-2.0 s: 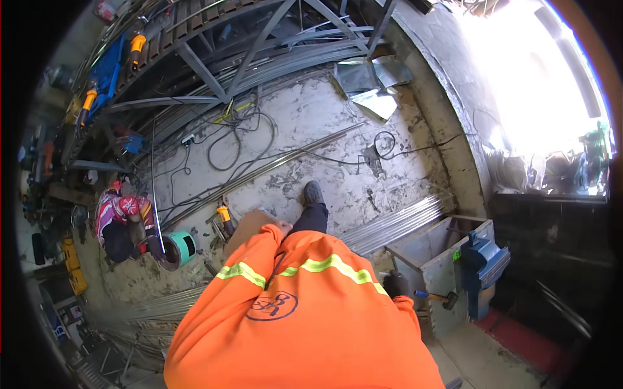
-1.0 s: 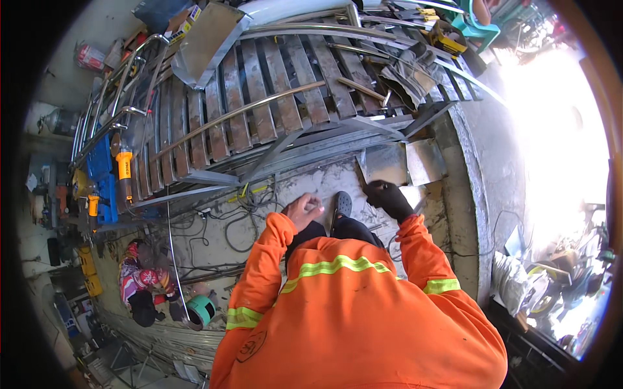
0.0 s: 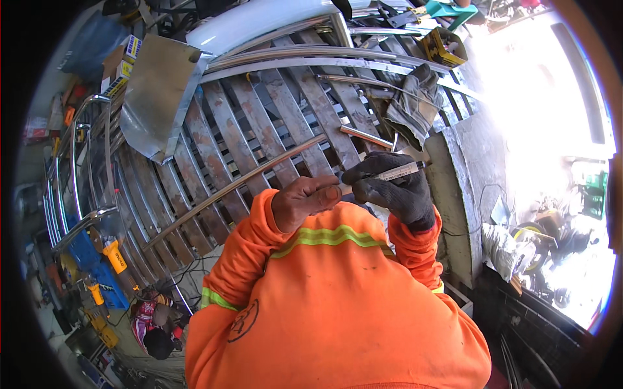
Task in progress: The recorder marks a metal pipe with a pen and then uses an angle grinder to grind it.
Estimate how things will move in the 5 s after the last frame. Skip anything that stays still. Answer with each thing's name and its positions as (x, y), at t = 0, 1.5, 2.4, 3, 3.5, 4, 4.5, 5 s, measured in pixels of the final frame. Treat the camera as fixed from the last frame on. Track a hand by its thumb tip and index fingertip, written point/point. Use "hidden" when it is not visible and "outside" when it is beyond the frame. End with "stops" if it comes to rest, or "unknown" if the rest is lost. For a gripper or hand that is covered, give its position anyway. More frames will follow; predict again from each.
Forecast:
white marker pen with red label: (397, 172) (346, 124) (378, 150) (374, 151) (376, 152) (335, 159) (335, 161) (333, 133)
long steel pipe: (237, 183) (237, 183) (209, 210) (208, 207) (207, 207) (207, 208) (208, 207) (201, 193)
left hand: (336, 191)/(324, 209) (319, 148)/(311, 140) (304, 157)/(299, 151) (322, 148)/(314, 139) (321, 147)/(313, 139) (318, 153)/(310, 141) (251, 191)/(241, 183) (253, 171)/(242, 164)
right hand: (365, 191)/(353, 178) (350, 134)/(342, 113) (369, 144)/(364, 127) (364, 141)/(362, 127) (366, 141)/(365, 126) (324, 149)/(317, 137) (327, 149)/(318, 135) (324, 125)/(316, 114)

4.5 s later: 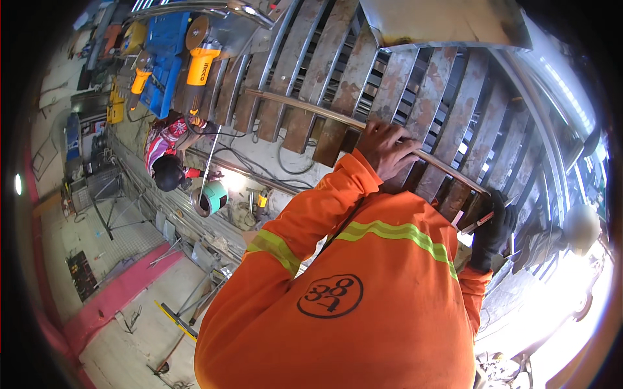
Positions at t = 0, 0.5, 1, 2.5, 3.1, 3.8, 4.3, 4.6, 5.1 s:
white marker pen with red label: (483, 220) (502, 203) (505, 212) (503, 210) (507, 217) (498, 204) (495, 202) (495, 204) (497, 213)
long steel pipe: (370, 127) (379, 111) (373, 108) (375, 111) (408, 128) (404, 118) (393, 112) (393, 113) (399, 118)
left hand: (414, 159)/(417, 146) (433, 148)/(435, 134) (442, 150)/(442, 137) (438, 151)/(439, 137) (423, 145)/(430, 130) (430, 141)/(433, 128) (429, 140)/(431, 127) (426, 141)/(430, 129) (440, 154)/(441, 134)
right hand: (488, 205)/(496, 192) (503, 188)/(509, 176) (507, 197)/(516, 186) (504, 195)/(514, 181) (510, 206)/(523, 195) (505, 194)/(510, 179) (499, 190)/(507, 175) (498, 190)/(506, 175) (499, 198)/(506, 183)

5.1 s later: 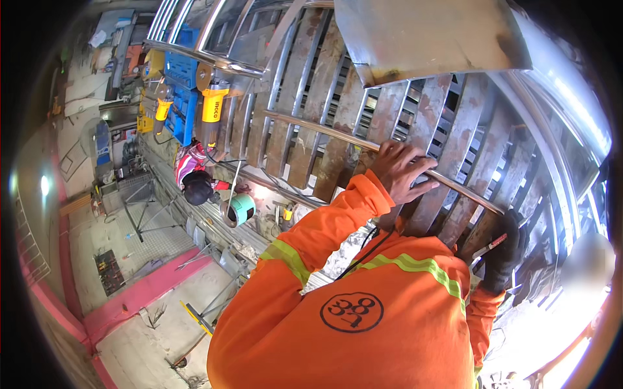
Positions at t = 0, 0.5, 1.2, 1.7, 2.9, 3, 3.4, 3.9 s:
white marker pen with red label: (496, 241) (493, 229) (498, 263) (505, 249) (507, 259) (503, 253) stops
long steel pipe: (387, 152) (406, 160) (429, 172) stops
short steel pipe with angled end: hidden (512, 267) (509, 241) (508, 230) (514, 237) (511, 231) stops
left hand: (433, 184)/(433, 164) (481, 205)/(497, 195) (482, 199)/(489, 192) stops
right hand: (501, 224)/(508, 210) (491, 219)/(498, 205) (498, 257)/(509, 249) (501, 247)/(512, 237) (508, 251)/(520, 245) (504, 248)/(516, 239) stops

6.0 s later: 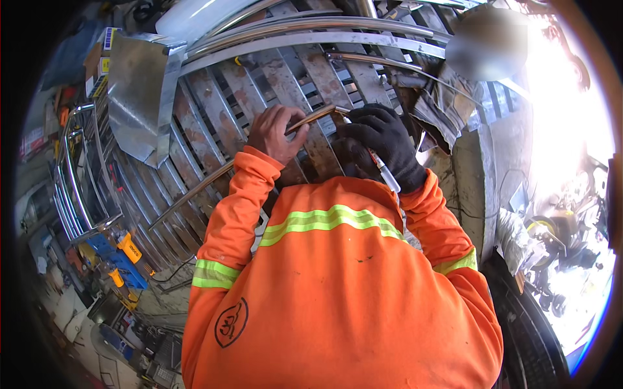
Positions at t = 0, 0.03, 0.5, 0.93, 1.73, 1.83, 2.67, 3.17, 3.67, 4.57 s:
short steel pipe with angled end: (348, 112) (347, 112) (352, 113) (351, 113) (353, 112) (353, 112) (353, 111) (353, 112) (354, 112) (361, 108)
right hand: (352, 147)/(345, 128) (351, 149)/(344, 129) (352, 150)/(349, 133) (351, 154)/(345, 134) (348, 153)/(342, 129) (347, 152)/(341, 129) (347, 161)/(341, 128) (347, 156)/(341, 127) (349, 153)/(341, 127) (361, 138)/(360, 117)

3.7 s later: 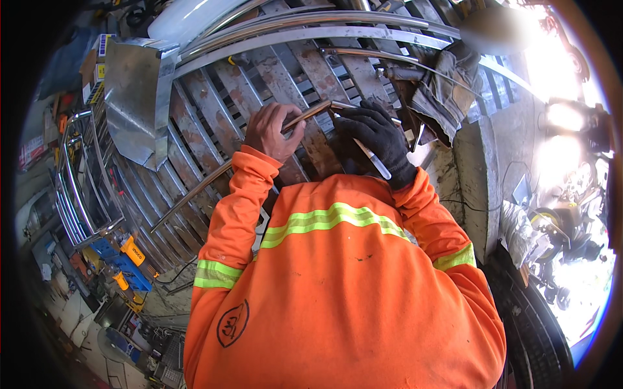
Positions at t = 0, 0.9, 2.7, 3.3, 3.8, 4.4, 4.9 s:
white marker pen with red label: (362, 146) (378, 143) (372, 115) (372, 114) (375, 118) (373, 118) (390, 123)
short steel pipe with angled end: (350, 107) (357, 103) (397, 116) stops
right hand: (348, 149)/(338, 122) (359, 133)/(357, 112) (347, 109)/(341, 99) (348, 110)/(342, 104) (348, 112)/(343, 107) (347, 114)/(342, 109) (360, 107)/(355, 96)

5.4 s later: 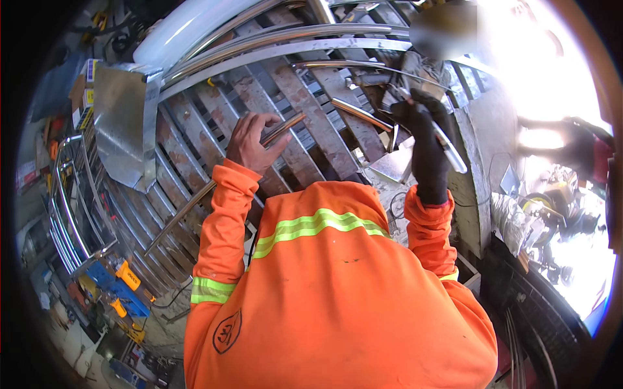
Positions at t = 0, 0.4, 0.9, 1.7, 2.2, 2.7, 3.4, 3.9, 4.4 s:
white marker pen with red label: (435, 128) (381, 117) (429, 142) (362, 146) (394, 100) (443, 70) hidden hidden hidden
yellow angle grinder: (128, 276) (128, 276) (128, 276) (128, 276) (128, 276) (128, 276) (128, 276) (132, 282) (162, 286)
left hand: (290, 138)/(277, 122) (373, 158)/(352, 170) (336, 157)/(330, 148) (335, 167)/(326, 157) (318, 155)/(311, 136) (293, 191)/(285, 179) (203, 250)/(203, 249) (139, 279)/(129, 279) (176, 283)/(168, 279)
right hand: (416, 110)/(408, 95) (370, 114)/(374, 92) (441, 129)/(407, 124) (343, 162)/(328, 129) (371, 96)/(368, 94) (438, 72)/(442, 59) (409, 52)/(403, 39) (358, 159)/(356, 145) (266, 235)/(262, 217)

